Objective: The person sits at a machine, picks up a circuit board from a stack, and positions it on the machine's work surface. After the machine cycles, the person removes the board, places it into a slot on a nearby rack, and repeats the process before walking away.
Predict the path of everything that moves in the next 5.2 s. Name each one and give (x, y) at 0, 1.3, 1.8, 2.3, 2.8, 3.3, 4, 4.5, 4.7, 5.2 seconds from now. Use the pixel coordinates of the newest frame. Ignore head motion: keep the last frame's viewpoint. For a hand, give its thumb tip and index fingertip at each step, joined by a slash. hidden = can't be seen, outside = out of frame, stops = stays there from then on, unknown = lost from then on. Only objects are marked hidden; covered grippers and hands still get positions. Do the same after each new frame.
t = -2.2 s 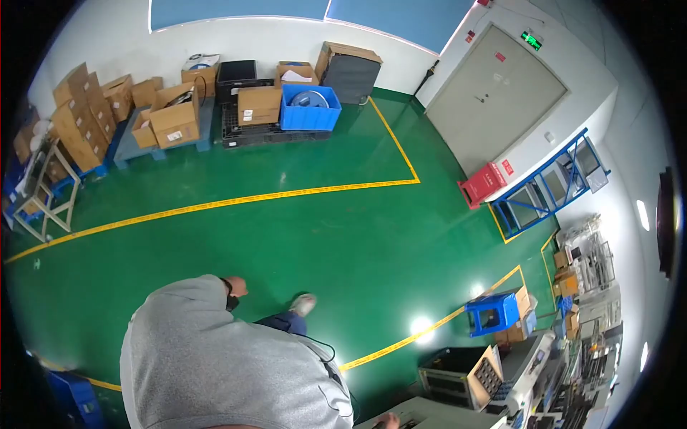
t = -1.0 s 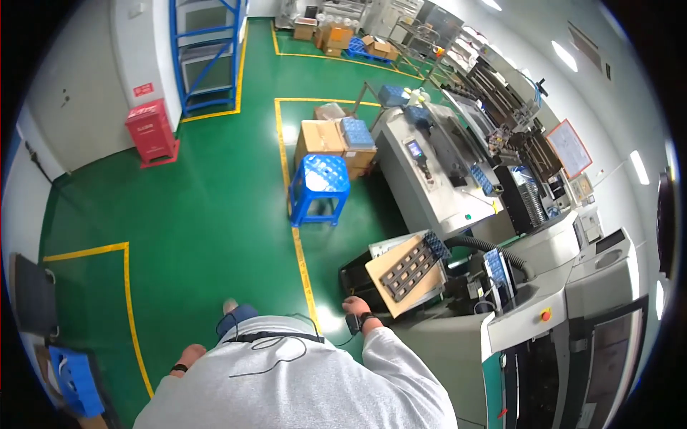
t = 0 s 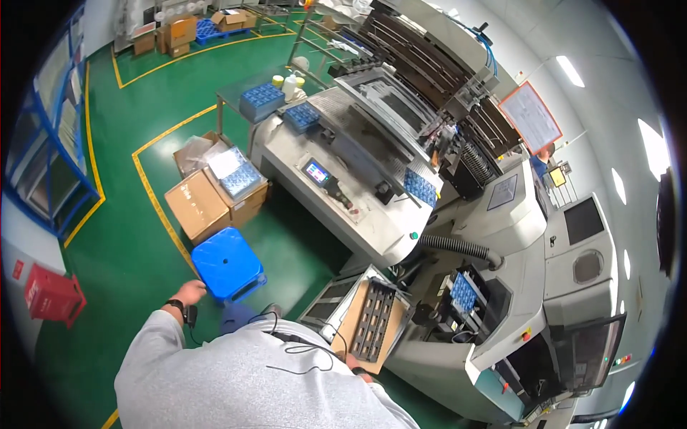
blue plastic stool: (228, 265) (251, 226) (294, 243) stops
blue circuit board: (389, 286) (389, 286) (389, 286) (389, 286) (390, 290) (389, 291) (406, 278) (432, 265) (446, 257) (524, 290)
left hand: (203, 290)/(203, 284) (263, 238)/(270, 243) (264, 206)/(263, 210) (251, 196)/(251, 196) (245, 205)/(247, 204) (250, 206)/(253, 205) stops
right hand: (333, 357)/(333, 355) (352, 256)/(350, 255) (322, 251)/(326, 251) (390, 298)/(389, 300) (392, 299)/(387, 304) (389, 300)/(384, 304) (396, 296)/(394, 297) (416, 282)/(414, 279) (431, 276)/(429, 274) (512, 311)/(509, 310)

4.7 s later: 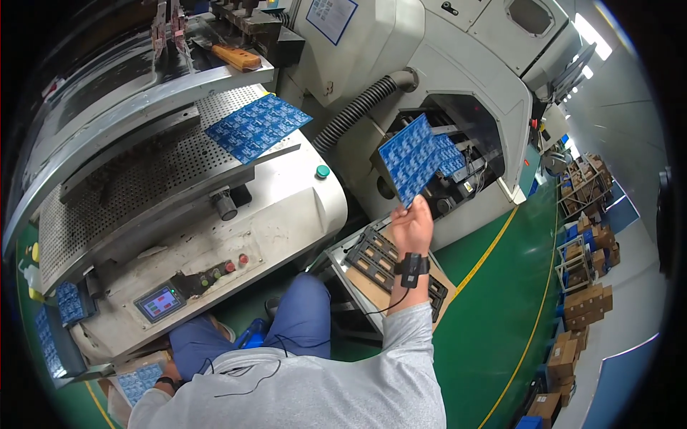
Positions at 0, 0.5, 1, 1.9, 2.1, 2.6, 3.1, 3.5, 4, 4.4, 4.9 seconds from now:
blue circuit board: (410, 159) (541, 102) (514, 124) (432, 159) (433, 159) (437, 157) (440, 155) (442, 155) (439, 161) stops
left hand: (186, 366)/(183, 362) (187, 366)/(184, 360) (186, 367)/(182, 358) (185, 371)/(182, 363) (186, 365)/(183, 362) (184, 366)/(180, 361) (186, 368)/(182, 362) (187, 364)/(184, 359) (188, 375)/(191, 375) (193, 367)/(193, 365) (206, 369)/(205, 369)
right hand: (420, 197)/(414, 199) (544, 136)/(539, 136) (509, 172)/(503, 176) (439, 178)/(437, 180) (441, 177)/(439, 181) (445, 175)/(443, 178) (448, 173)/(446, 175) (450, 176)/(446, 176) (315, 272)/(315, 277) (297, 278)/(302, 278) (305, 278)/(309, 276)

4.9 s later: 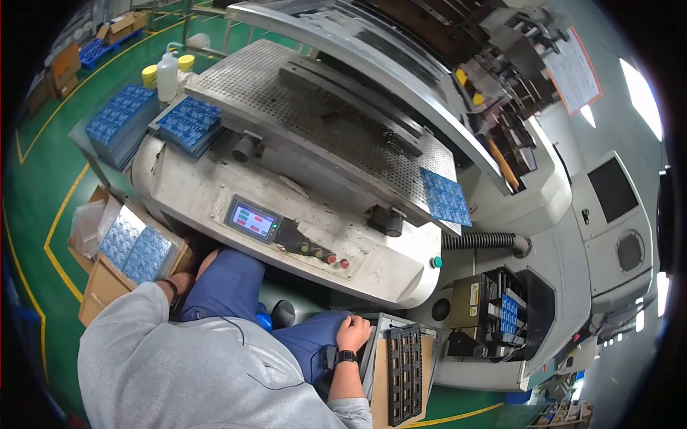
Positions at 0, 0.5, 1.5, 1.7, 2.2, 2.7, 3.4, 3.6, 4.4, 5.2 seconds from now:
blue circuit board: (190, 121) (190, 121) (194, 124) (197, 120) (202, 121) (192, 122) (147, 99) (154, 70) (373, 108) (366, 108)
left hand: (192, 288)/(191, 287) (207, 237)/(210, 225) (191, 160)/(185, 129) (196, 149)/(190, 124) (207, 147)/(201, 124) (188, 143)/(180, 124) (146, 130)/(151, 140) (139, 105)/(144, 115) (344, 86)/(339, 85) unknown
right hand: (351, 317)/(354, 319) (354, 315)/(357, 315) (350, 317)/(353, 317) (351, 316)/(355, 317) (351, 316)/(355, 317) (353, 316)/(356, 317) (335, 310)/(342, 303) (333, 282)/(338, 269) (389, 150)/(400, 141) (389, 148)/(400, 139)

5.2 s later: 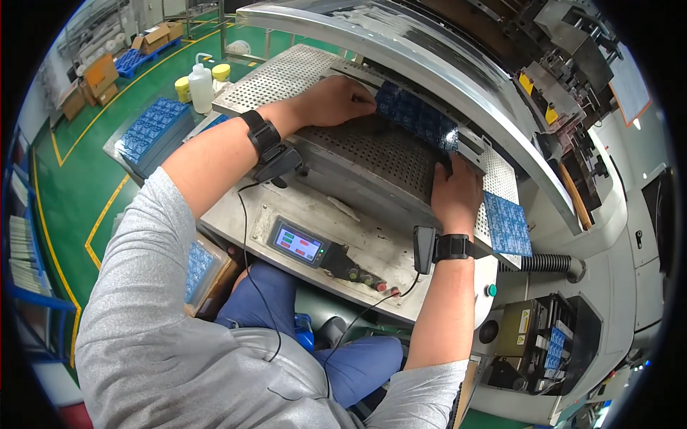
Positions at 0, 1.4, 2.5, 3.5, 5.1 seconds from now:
right hand: (444, 164)/(456, 153) (444, 168)/(456, 154) (388, 253)/(388, 236) (483, 279)/(488, 288) (410, 362)/(414, 364)

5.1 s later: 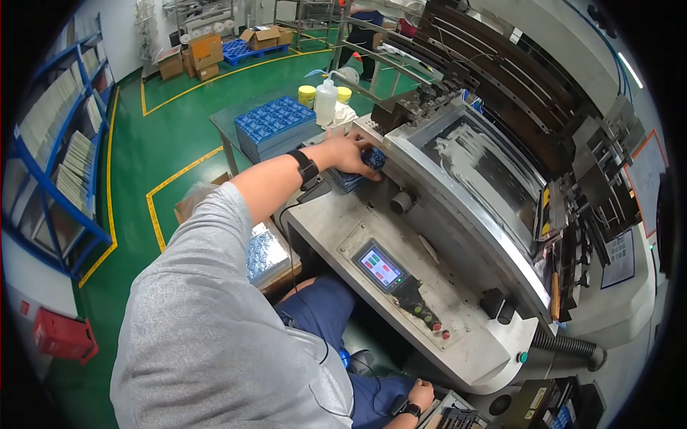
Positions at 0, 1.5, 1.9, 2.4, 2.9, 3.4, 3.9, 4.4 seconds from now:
left hand: (372, 176)/(376, 148) (370, 178)/(369, 148) (373, 176)/(365, 150) (375, 175)/(365, 138) (381, 174)/(376, 140) (377, 167)/(375, 147) (381, 160)/(376, 140) (385, 167)/(382, 137)

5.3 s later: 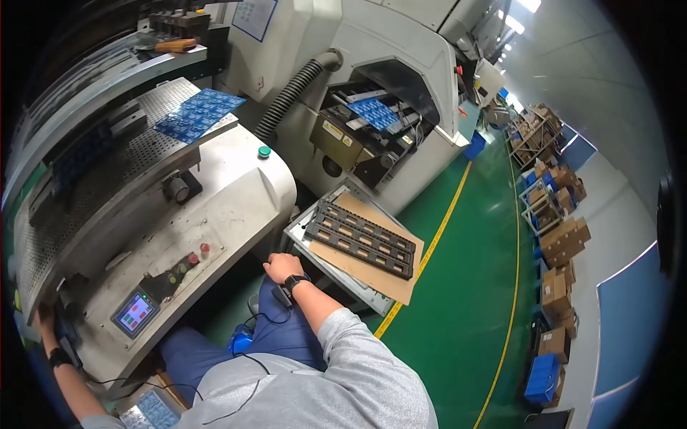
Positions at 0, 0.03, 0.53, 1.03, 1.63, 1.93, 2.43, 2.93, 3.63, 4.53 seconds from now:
left hand: (43, 296)/(39, 294) (44, 297)/(40, 294) (41, 297)/(38, 293) (42, 297)/(39, 293) (44, 299)/(41, 295) (45, 311)/(41, 306) (47, 297)/(37, 288) (53, 291)/(40, 282) (56, 291)/(42, 288) (55, 281)/(39, 281)

